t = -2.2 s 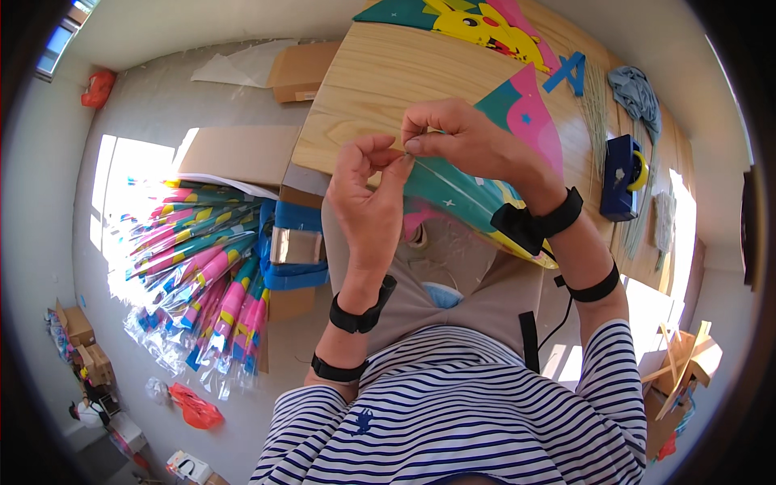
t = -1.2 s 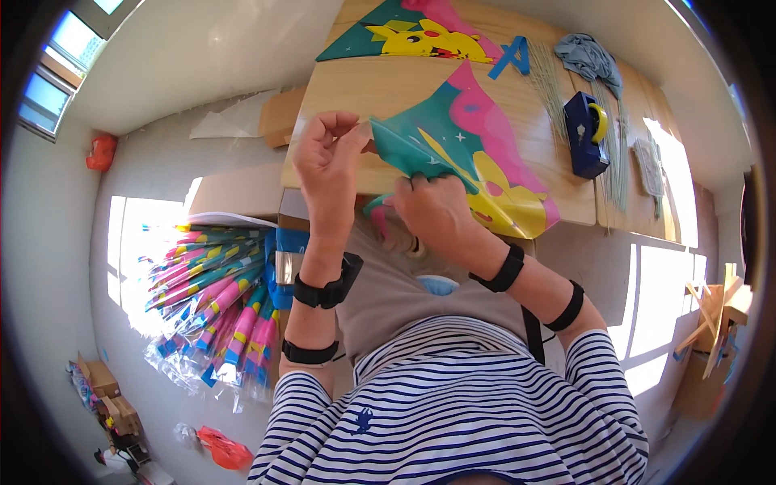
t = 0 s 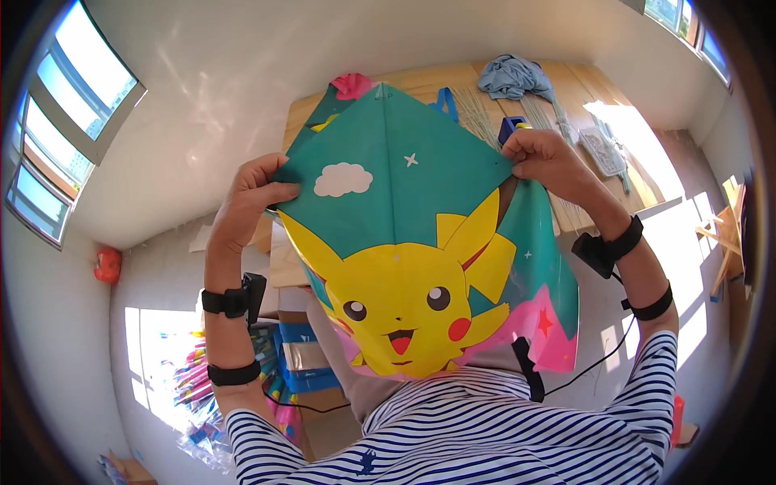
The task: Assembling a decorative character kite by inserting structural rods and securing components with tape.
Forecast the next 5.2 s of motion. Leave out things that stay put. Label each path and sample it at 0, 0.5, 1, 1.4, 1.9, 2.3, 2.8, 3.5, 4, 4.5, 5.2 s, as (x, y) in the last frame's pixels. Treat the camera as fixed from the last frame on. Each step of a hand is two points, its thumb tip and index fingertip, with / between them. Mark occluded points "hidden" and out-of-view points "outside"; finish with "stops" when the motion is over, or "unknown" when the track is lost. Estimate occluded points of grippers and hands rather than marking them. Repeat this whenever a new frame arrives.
teal and pink Pikachu kite sheet: (400, 249) (408, 273) (424, 270) (434, 256) (438, 250) (440, 251) (440, 251) (450, 250) stops
piece of clear tape: hidden hidden hidden hidden hidden hidden hidden hidden (545, 180) (541, 201) (534, 220)
left hand: (294, 188)/(301, 175) (405, 182)/(403, 167) (449, 183)/(452, 181) (435, 163)/(436, 162) (446, 159)/(446, 158) (447, 161)/(446, 160) (444, 156)/(444, 155) (433, 155)/(431, 158) (433, 156)/(430, 158) (433, 156)/(430, 157) (438, 154)/(437, 148)
right hand: (517, 174)/(506, 162) (488, 185)/(482, 180) (475, 193)/(467, 187) (523, 190)/(525, 185) (452, 144)/(457, 148) (451, 147)/(458, 154) (452, 148)/(451, 153) (543, 166)/(546, 171) (548, 180)/(547, 185) (552, 191)/(545, 198) (541, 203)/(541, 202)

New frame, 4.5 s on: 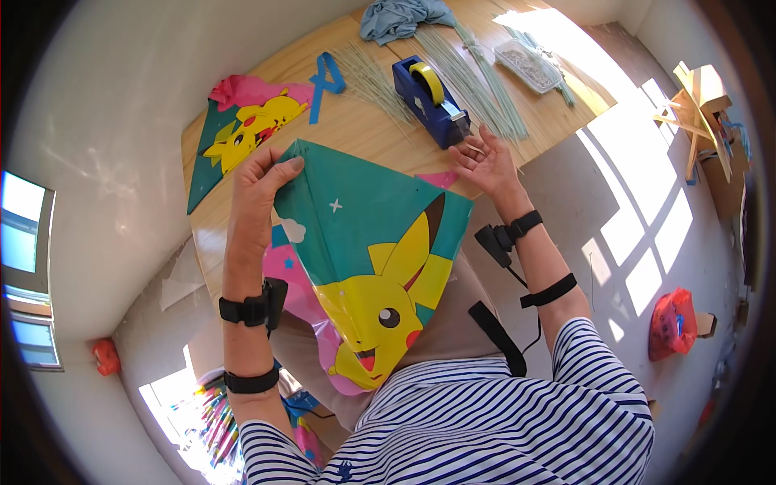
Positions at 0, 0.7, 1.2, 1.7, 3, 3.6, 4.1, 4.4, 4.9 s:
teal and pink Pikachu kite sheet: (359, 267) (359, 267) (353, 268) (349, 270) (350, 270) (349, 271) (348, 272) (344, 277) (339, 276)
piece of clear tape: (467, 144) (466, 166) (316, 123) (322, 128) (325, 127) (324, 129) (319, 128) (312, 139) (300, 141)
left hand: (298, 159)/(296, 162) (300, 156)/(299, 148) (315, 160)/(314, 137) (318, 160)/(318, 137) (322, 154)/(320, 142) (324, 145)/(321, 143) (322, 148)/(320, 142) (313, 153)/(308, 153) (292, 148)/(289, 139)
right hand: (477, 130)/(470, 140) (469, 145)/(469, 144) (328, 113)/(343, 103) (320, 106)/(337, 108) (322, 108)/(337, 110) (322, 105)/(339, 107) (299, 111)/(332, 103) (277, 78)/(299, 76) (306, 146)/(311, 141)

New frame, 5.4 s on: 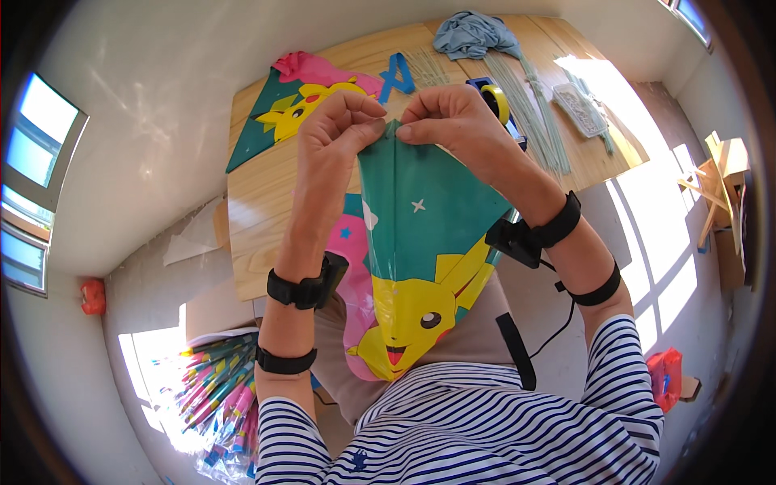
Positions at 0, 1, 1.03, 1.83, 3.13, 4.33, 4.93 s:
teal and pink Pikachu kite sheet: (406, 261) (406, 261) (406, 261) (405, 265) (441, 179) (377, 200) (353, 219)
left hand: (379, 123)/(379, 110) (382, 127)/(384, 115) (382, 126)/(384, 114) (371, 124)/(374, 122) (428, 282)/(390, 194) (369, 234)/(354, 207) (239, 239)/(237, 238)
right hand: (401, 134)/(403, 131) (400, 128)/(401, 122) (399, 128)/(401, 123) (387, 134)/(391, 137) (524, 43)/(499, 42) (426, 221)/(425, 184) (430, 227)/(435, 195)

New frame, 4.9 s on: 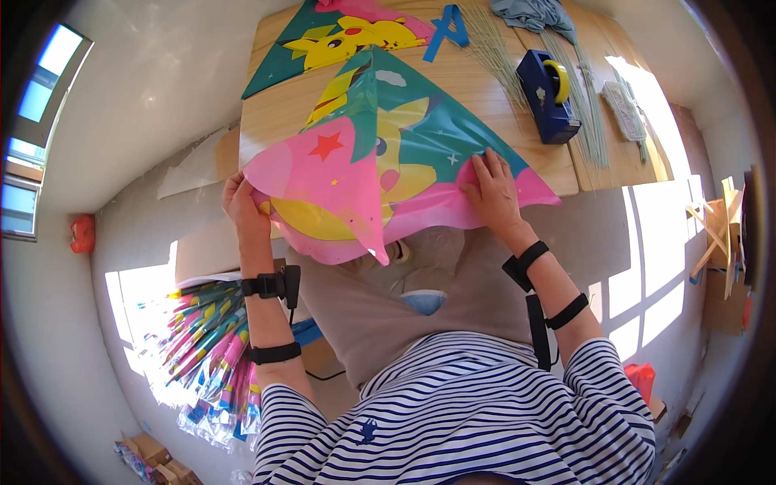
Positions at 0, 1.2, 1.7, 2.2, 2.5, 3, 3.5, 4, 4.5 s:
teal and pink Pikachu kite sheet: (382, 164) (353, 171) (363, 173) (355, 166) (357, 163) (372, 160) (398, 158) (362, 173) (333, 180)
thin pale kite rod: hidden hidden hidden (507, 103) (470, 130) (458, 135) (455, 140) (458, 122) (440, 119)
left hand: (252, 171)/(250, 169) (255, 207)/(260, 206) (258, 218)/(239, 213) (357, 213)/(332, 171) (346, 203)/(333, 163) (433, 142)/(434, 127) (443, 133)/(444, 126) (400, 114)/(394, 101) (307, 149)/(288, 134)
right hand: (466, 186)/(477, 155) (476, 196)/(483, 165) (511, 143)/(522, 141) (523, 146)/(523, 147) (519, 181)/(519, 183) (521, 182)/(523, 180) (549, 194)/(552, 191) (496, 170)/(500, 164) (485, 162)/(486, 156)

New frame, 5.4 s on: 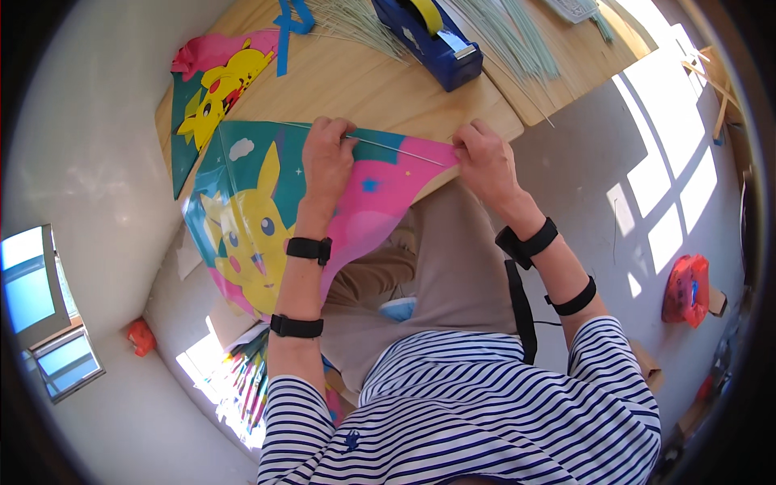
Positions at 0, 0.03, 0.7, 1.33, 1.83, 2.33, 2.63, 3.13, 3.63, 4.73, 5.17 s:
left hand: (353, 140)/(351, 131) (356, 141)/(354, 133) (372, 139)/(371, 138) (376, 137)/(375, 138) (376, 139)/(375, 138) (328, 142)/(324, 136) (330, 142)/(325, 136) (334, 142)/(331, 136) stops

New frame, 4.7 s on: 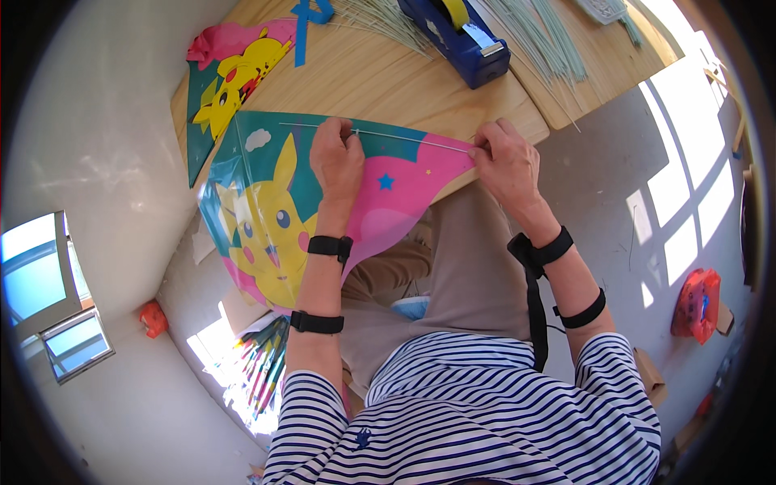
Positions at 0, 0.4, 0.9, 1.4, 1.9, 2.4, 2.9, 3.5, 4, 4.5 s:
left hand: (350, 135)/(349, 128) (353, 132)/(353, 125) (354, 132)/(354, 125) (355, 130)/(354, 123) (355, 131)/(354, 124) (354, 131)/(354, 124) (354, 130)/(353, 125) (362, 126)/(355, 125) stops

